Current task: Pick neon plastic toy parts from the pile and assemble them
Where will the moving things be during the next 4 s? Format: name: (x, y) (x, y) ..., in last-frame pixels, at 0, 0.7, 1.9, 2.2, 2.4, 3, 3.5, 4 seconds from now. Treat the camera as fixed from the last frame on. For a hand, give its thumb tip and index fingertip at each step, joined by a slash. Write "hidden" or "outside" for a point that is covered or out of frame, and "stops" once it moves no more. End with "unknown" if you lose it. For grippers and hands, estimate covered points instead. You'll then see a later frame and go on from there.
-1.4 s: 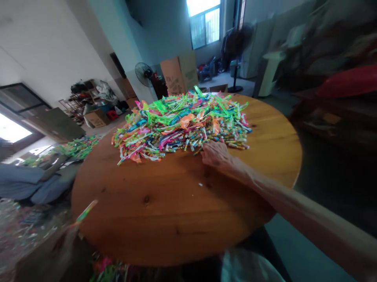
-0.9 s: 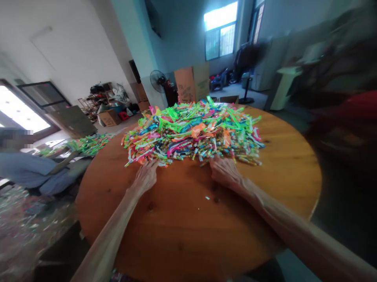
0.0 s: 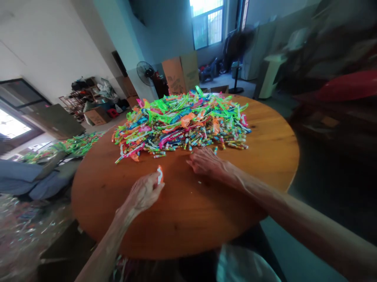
orange and white plastic toy: (160, 176) (171, 174) (154, 180) (149, 182) hidden hidden hidden hidden
small printed tube: hidden (183, 167) (185, 178) (182, 179) hidden hidden hidden hidden
small blue and yellow tube: hidden hidden hidden hidden hidden hidden (188, 151) (167, 173)
left hand: (160, 182)/(160, 184) (169, 178)/(171, 181) (174, 180)/(175, 189) (170, 182)/(174, 188) unknown
right hand: (192, 162)/(195, 164) (186, 169)/(184, 171) (191, 181)/(186, 186) (188, 180)/(184, 184) (201, 155)/(202, 158) (205, 158)/(200, 154) (206, 155)/(203, 153) (195, 166)/(192, 167)

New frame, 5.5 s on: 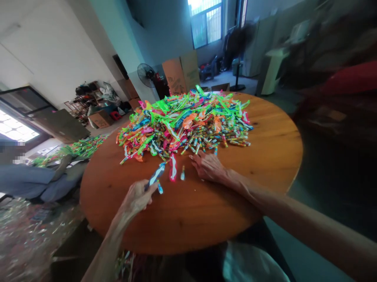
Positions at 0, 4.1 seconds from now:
left hand: (155, 183)/(153, 192) (160, 173)/(157, 173)

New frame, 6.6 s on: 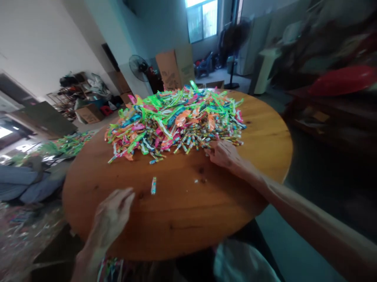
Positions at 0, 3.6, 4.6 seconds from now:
left hand: (136, 195)/(138, 191) (179, 182)/(178, 190) (127, 173)/(127, 170)
right hand: (208, 150)/(212, 154) (194, 184)/(188, 187) (165, 171)/(171, 175)

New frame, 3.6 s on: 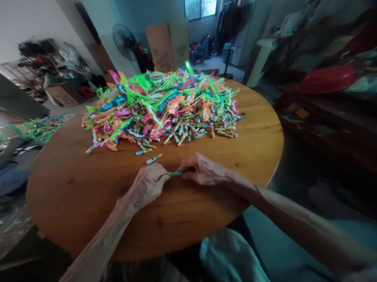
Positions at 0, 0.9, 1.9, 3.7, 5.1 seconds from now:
blue and white plastic toy: hidden hidden (151, 170) (165, 169) hidden
left hand: (170, 176)/(169, 183) (111, 166)/(110, 162) (150, 173)/(153, 170) (165, 169)/(162, 176) (124, 130)/(123, 127)
right hand: (187, 178)/(180, 180) (156, 164)/(162, 167) (180, 159)/(180, 163) (179, 169)/(174, 171) (151, 162)/(151, 163)

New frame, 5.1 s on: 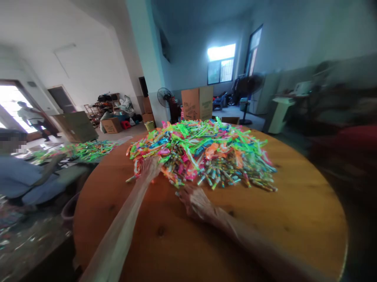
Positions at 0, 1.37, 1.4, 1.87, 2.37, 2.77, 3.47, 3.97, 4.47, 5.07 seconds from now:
neon green and white plastic toy: hidden (195, 237) (196, 239) (202, 245) (202, 246) (190, 225) (184, 227) (185, 229) (187, 224) (192, 226)
small blue printed tube: hidden hidden hidden (211, 204) (215, 209) (218, 213) (211, 227) stops
left hand: (163, 163)/(163, 160) (205, 222)/(201, 224) (206, 221)/(202, 225) (215, 212)/(212, 227) (217, 219)/(211, 238) (208, 223)/(201, 231) (174, 232)/(173, 219) (170, 235)/(170, 228) (180, 224)/(182, 218) (189, 224)/(192, 220)

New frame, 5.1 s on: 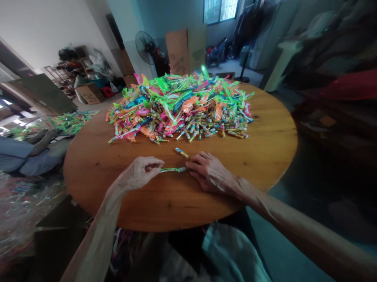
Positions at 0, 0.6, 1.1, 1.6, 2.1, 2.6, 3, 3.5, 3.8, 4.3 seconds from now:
neon green and white plastic toy: (165, 170) (159, 172) (163, 166) (161, 158) (163, 160) (152, 154) (173, 170) (183, 172) stops
small blue printed tube: (183, 169) (182, 170) (179, 172) (178, 170) (184, 172) (181, 174) (186, 170) (194, 165) (193, 167) (191, 169)
left hand: (161, 169)/(166, 167) (157, 167)/(159, 164) (157, 167)/(162, 159) (150, 151)/(150, 156) (165, 149)/(161, 152) (160, 143)/(159, 153) (177, 175)/(176, 181) (184, 176)/(180, 187) (186, 176)/(177, 189) (184, 176)/(174, 187)
right hand: (190, 172)/(187, 169) (191, 172)/(186, 167) (187, 175)/(188, 176) (187, 176)/(185, 180) (187, 176)/(184, 182) (186, 182)/(188, 189) unknown

